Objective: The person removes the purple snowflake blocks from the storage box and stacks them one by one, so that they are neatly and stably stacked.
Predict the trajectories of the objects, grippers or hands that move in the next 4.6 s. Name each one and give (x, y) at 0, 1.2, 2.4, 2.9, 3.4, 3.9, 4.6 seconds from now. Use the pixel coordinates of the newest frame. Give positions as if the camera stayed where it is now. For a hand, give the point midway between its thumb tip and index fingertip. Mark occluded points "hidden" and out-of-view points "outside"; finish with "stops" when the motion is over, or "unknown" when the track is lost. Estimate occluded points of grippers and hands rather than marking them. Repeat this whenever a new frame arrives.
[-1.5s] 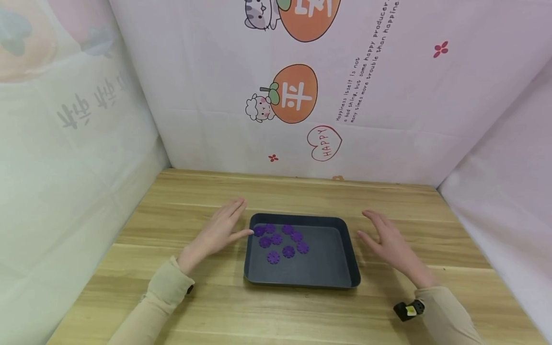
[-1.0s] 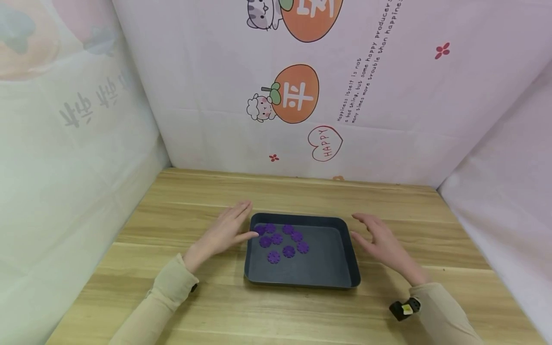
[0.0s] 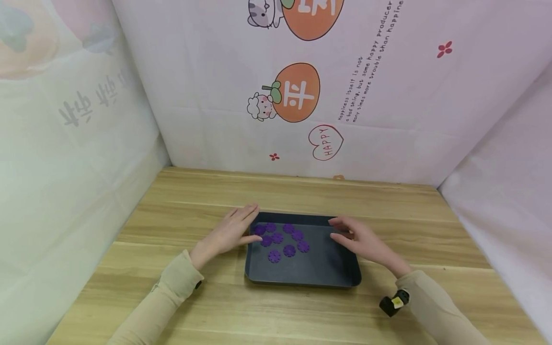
right hand: (335, 229) (317, 237) (309, 245) stops

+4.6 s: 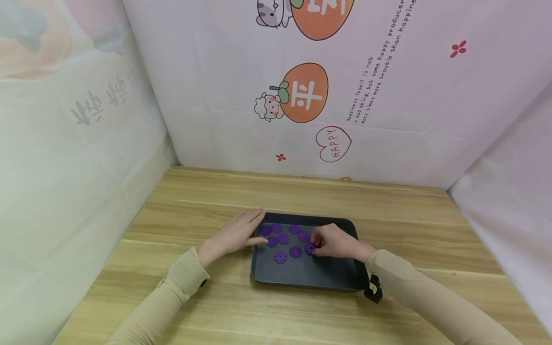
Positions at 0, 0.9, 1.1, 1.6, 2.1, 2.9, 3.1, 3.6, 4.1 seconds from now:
purple snowflake block: (310, 248) (329, 238) (337, 236) (354, 237) (370, 239) (382, 249) (384, 251) (386, 255) (386, 256)
right hand: (318, 248) (338, 239) (345, 238) (365, 240) (379, 243) (392, 254) (393, 256) (395, 260) (395, 260)

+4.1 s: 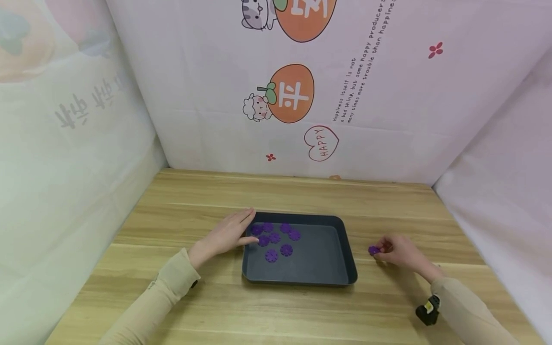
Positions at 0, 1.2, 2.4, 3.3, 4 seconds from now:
right hand: (382, 255) (381, 252) (360, 236) (336, 236) (319, 238)

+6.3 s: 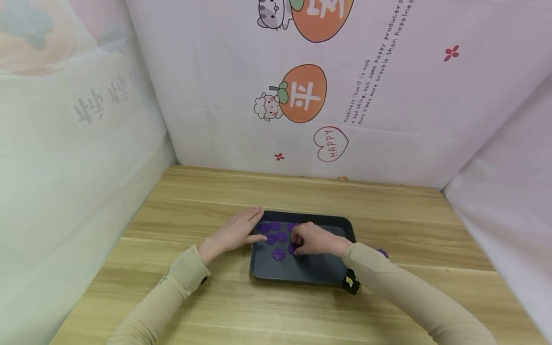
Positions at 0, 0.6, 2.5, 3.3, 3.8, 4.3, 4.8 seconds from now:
purple snowflake block: (292, 249) (293, 249) (293, 250) (293, 250) (295, 251) (299, 250) (313, 245)
right hand: (299, 249) (299, 250) (300, 250) (298, 252) (301, 252) (305, 250) (320, 246)

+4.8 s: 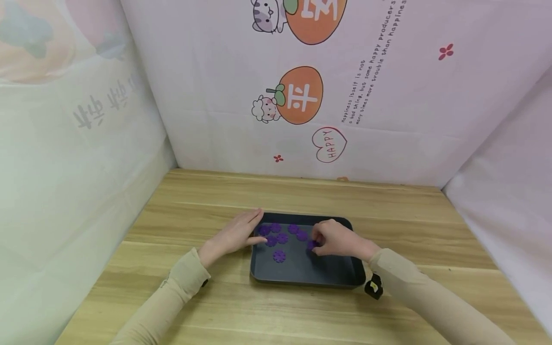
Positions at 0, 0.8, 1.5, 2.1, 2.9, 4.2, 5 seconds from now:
purple snowflake block: (312, 245) (337, 239) (357, 240) (370, 244) (383, 252) stops
right hand: (319, 246) (343, 241) (365, 242) (378, 246) (389, 254) stops

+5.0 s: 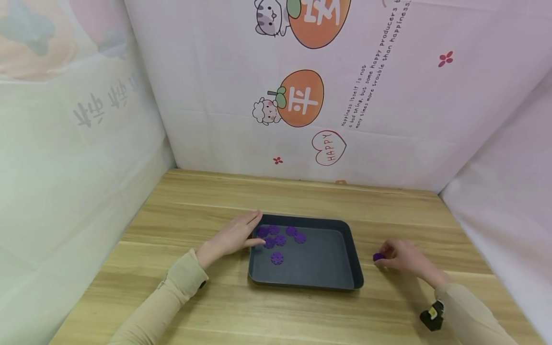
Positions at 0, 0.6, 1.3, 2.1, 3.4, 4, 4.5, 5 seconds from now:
right hand: (384, 260) (386, 260) (375, 246) (341, 235) (309, 235) (305, 238) stops

